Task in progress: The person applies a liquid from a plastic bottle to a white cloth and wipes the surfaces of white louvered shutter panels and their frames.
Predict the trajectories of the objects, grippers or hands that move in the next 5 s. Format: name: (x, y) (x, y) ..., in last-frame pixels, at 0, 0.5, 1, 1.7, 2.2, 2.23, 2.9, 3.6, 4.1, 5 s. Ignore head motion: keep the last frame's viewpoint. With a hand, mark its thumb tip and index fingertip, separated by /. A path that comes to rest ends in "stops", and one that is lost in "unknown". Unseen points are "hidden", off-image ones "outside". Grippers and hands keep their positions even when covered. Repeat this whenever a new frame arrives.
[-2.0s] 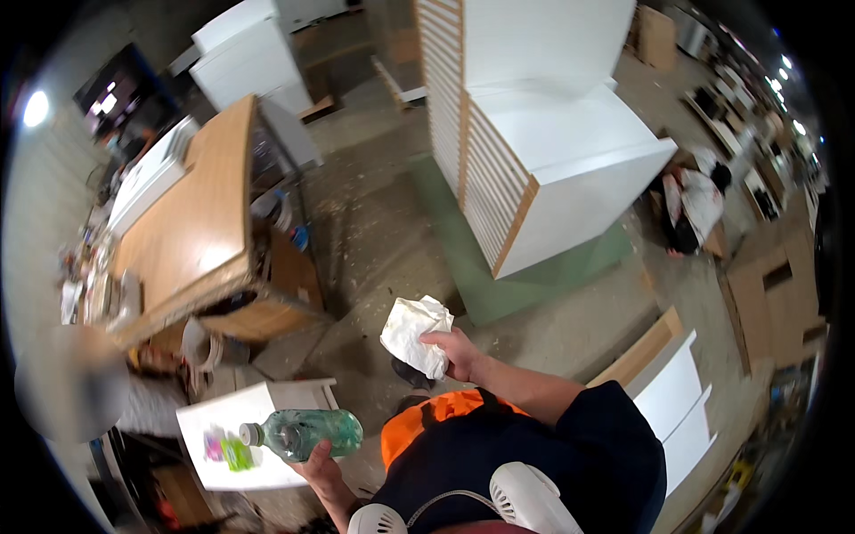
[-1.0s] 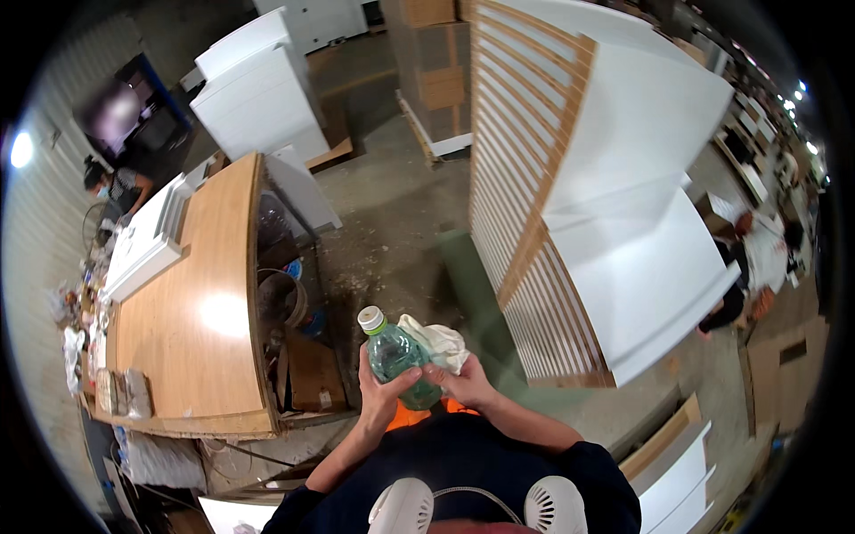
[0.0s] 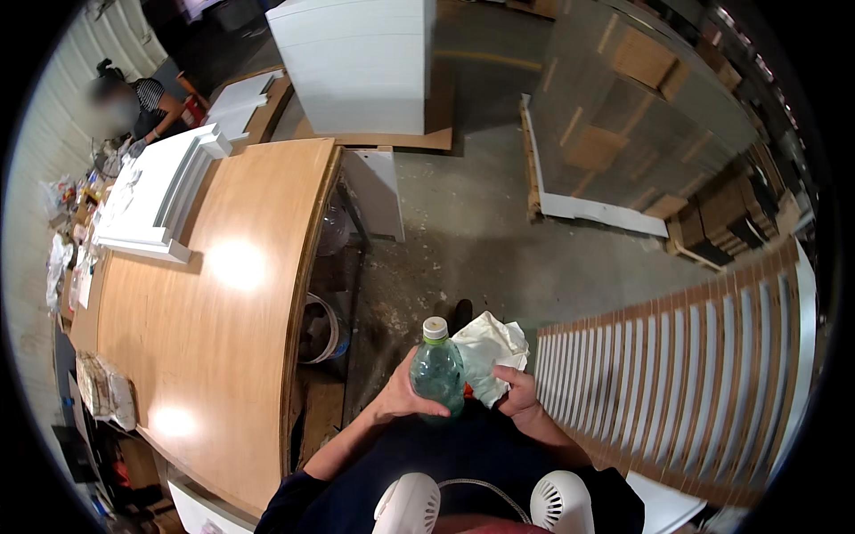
green plastic bottle with white cap: (437, 372) (474, 212) (503, 113) (492, 37) (495, 16) (493, 14) (458, 8) outside stops
white cloth: (490, 352) (518, 216) (533, 130) (519, 44) (512, 17) (510, 16) outside stops
left hand: (448, 413)/(443, 349) (494, 238)/(469, 200) (512, 125)/(503, 107) (502, 40)/(484, 34) (501, 20)/(487, 13) (499, 18)/(484, 11) (468, 13)/(446, 3) outside outside outside
right hand: (493, 367)/(484, 338) (530, 217)/(507, 207) (526, 132)/(522, 127) (527, 44)/(518, 43) (513, 18)/(509, 17) (511, 16)/(506, 15) outside outside stops

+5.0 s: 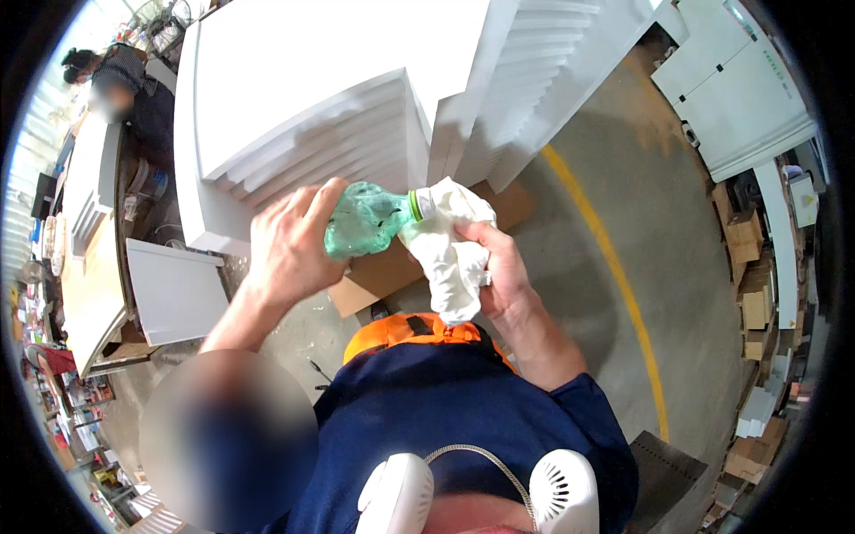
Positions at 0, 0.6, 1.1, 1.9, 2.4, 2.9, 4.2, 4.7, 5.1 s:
green plastic bottle with white cap: (358, 219) (350, 265) (362, 266) (357, 263) (360, 267) (372, 267) (384, 267) (398, 279) (398, 284)
white cloth: (450, 247) outside outside (563, 24) outside (558, 2) (531, 75) (536, 49) (533, 35)
left hand: (346, 244)/(341, 186) (368, 293)/(345, 241) (377, 298)/(357, 245) (372, 293)/(351, 240) (372, 298)/(356, 242) (380, 300)/(368, 245) (393, 302)/(381, 239) (404, 314)/(396, 250) (403, 322)/(394, 256)
right hand: (463, 224)/(431, 213) outside outside (549, 47)/(523, 19) (556, 18)/outside (545, 28)/outside (522, 93)/(506, 69) (526, 77)/(503, 50) (524, 63)/(500, 33)

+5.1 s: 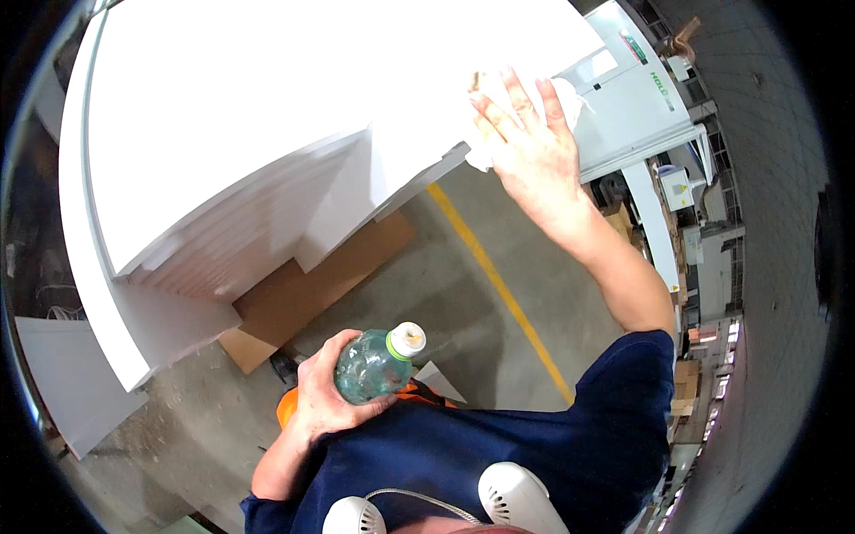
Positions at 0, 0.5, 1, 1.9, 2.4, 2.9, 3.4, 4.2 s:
green plastic bottle with white cap: (374, 366) (380, 365) (379, 367) (358, 352) (353, 302) (360, 293) stops
white cloth: (518, 117) (548, 112) (520, 138) (460, 245) (456, 301) (448, 309) (439, 312) (436, 315)
left hand: (391, 400)/(362, 338) (398, 397)/(372, 334) (398, 399)/(371, 337) (379, 377)/(345, 320) (325, 320)/(340, 263) (316, 315)/(381, 256) (310, 304)/(392, 256) (316, 291)/(394, 258)
right hand: (500, 141)/(485, 106) (516, 118)/(512, 84) (492, 139)/(486, 113) (470, 251)/(466, 226) (477, 298)/(455, 274) (473, 295)/(445, 278) (462, 297)/(434, 279) (458, 299)/(429, 283)

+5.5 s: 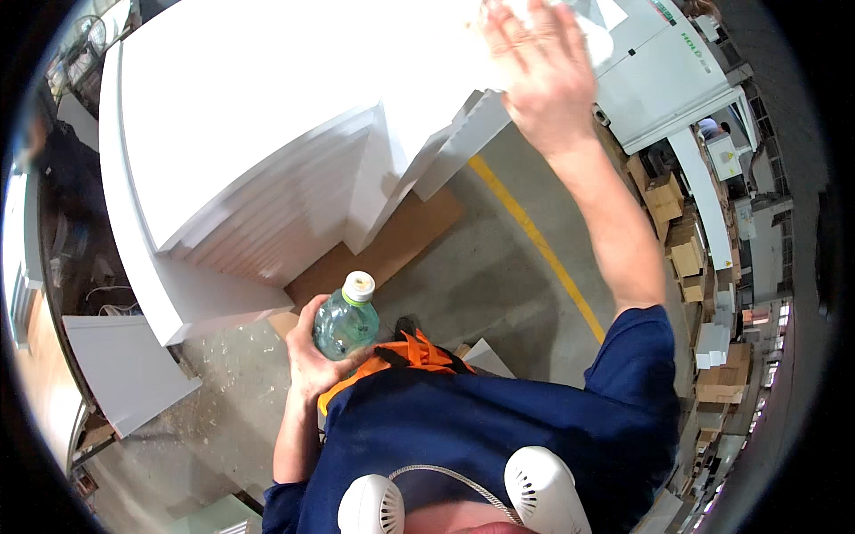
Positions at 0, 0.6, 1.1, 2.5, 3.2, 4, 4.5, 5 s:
green plastic bottle with white cap: (346, 323) (347, 320) (362, 318) (396, 317) (368, 308) (381, 304) (445, 271) (566, 225)
white cloth: (541, 37) (565, 19) (485, 68) (461, 103) (495, 39) (490, 110) (508, 236) (571, 240)
left hand: (369, 349)/(332, 299) (371, 350)/(336, 293) (382, 348)/(354, 289) (433, 328)/(372, 290) (402, 334)/(349, 277) (406, 339)/(370, 271) (466, 303)/(435, 242) (581, 250)/(556, 207)
right hand: (506, 62)/(490, 34) (519, 50)/(508, 20) (480, 76)/(457, 38) (442, 100)/(448, 81) (467, 67)/(450, 46) (478, 116)/(463, 92) (522, 235)/(506, 223) (583, 233)/(565, 227)

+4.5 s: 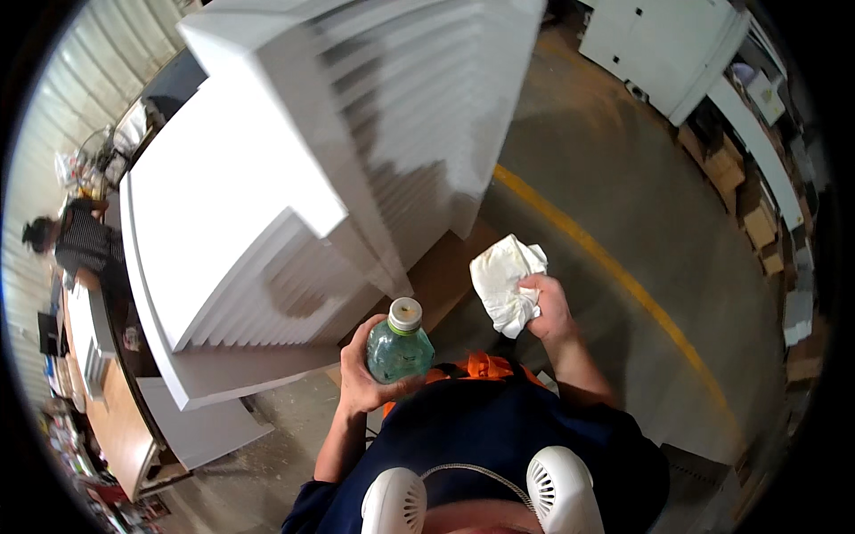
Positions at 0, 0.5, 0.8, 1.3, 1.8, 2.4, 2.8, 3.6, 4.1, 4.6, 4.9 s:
green plastic bottle with white cap: (399, 350) (563, 264) (588, 205) (572, 103) (576, 96) (717, 155) (698, 156) (549, 93) (460, 57) (463, 64) (454, 38)
white cloth: (508, 283) (596, 265) (612, 210) (591, 105) (552, 71) (542, 57) (541, 58) (529, 58) (476, 38) (416, 51) (398, 44)
left hand: (419, 381)/(393, 319) (581, 293)/(550, 243) (610, 226)/(579, 187) (594, 113)/(557, 93) (589, 87)/(555, 99) (709, 142)/(720, 171) (704, 138)/(697, 174) (560, 84)/(526, 100) (488, 48)/(447, 61) (470, 52)/(451, 73) (452, 29)/(445, 49)
right hand: (522, 280)/(506, 267) (608, 255)/(590, 250) (624, 199)/(605, 195) (596, 96)/(579, 97) (551, 61)/(535, 69) (541, 46)/(524, 55) (539, 48)/(524, 57) (529, 49)/(517, 55) (477, 29)/(466, 36) (409, 44)/(405, 55) (392, 40)/(389, 49)

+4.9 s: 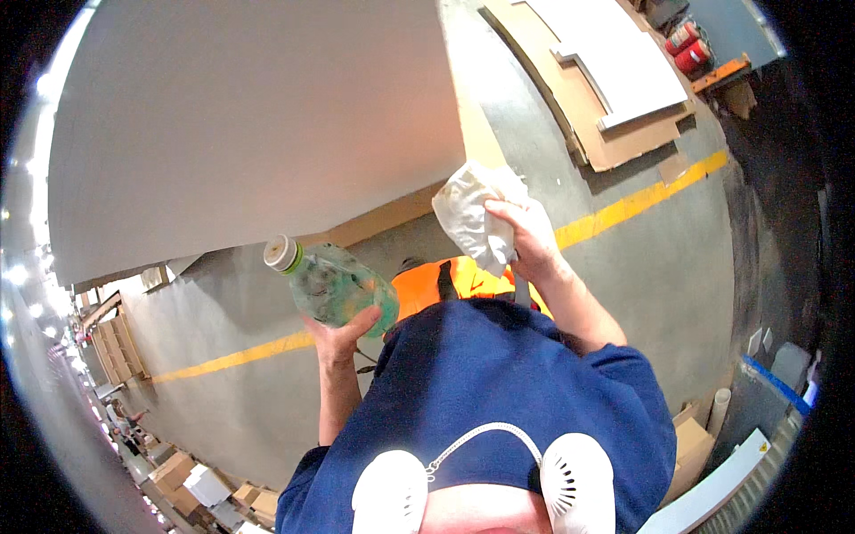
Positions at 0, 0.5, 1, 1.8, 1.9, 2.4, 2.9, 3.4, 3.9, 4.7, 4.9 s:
green plastic bottle with white cap: (334, 287) (400, 284) (427, 353) (439, 355) (440, 356) (450, 305) (474, 321) (503, 375) (469, 400) (333, 423) (324, 428)
white cloth: (477, 215) (526, 217) (539, 193) (541, 190) (536, 192) (534, 186) (530, 185) (507, 213) (483, 269) (306, 332) (320, 344)
left hand: (375, 309)/(331, 259) (442, 298)/(377, 253) (486, 351)/(403, 328) (487, 343)/(406, 341) (485, 344)/(407, 344) (495, 296)/(414, 315) (518, 302)/(442, 334) (522, 354)/(477, 384) (481, 377)/(450, 404) (346, 411)/(330, 430) (338, 419)/(313, 426)
right hand: (489, 206)/(477, 194) (537, 204)/(520, 195) (544, 177)/(527, 175) (543, 172)/(526, 173) (536, 176)/(520, 177) (529, 173)/(511, 176) (525, 174)/(508, 178) (498, 205)/(490, 210) (474, 267)/(471, 273) (305, 334)/(312, 339) (311, 345)/(312, 345)

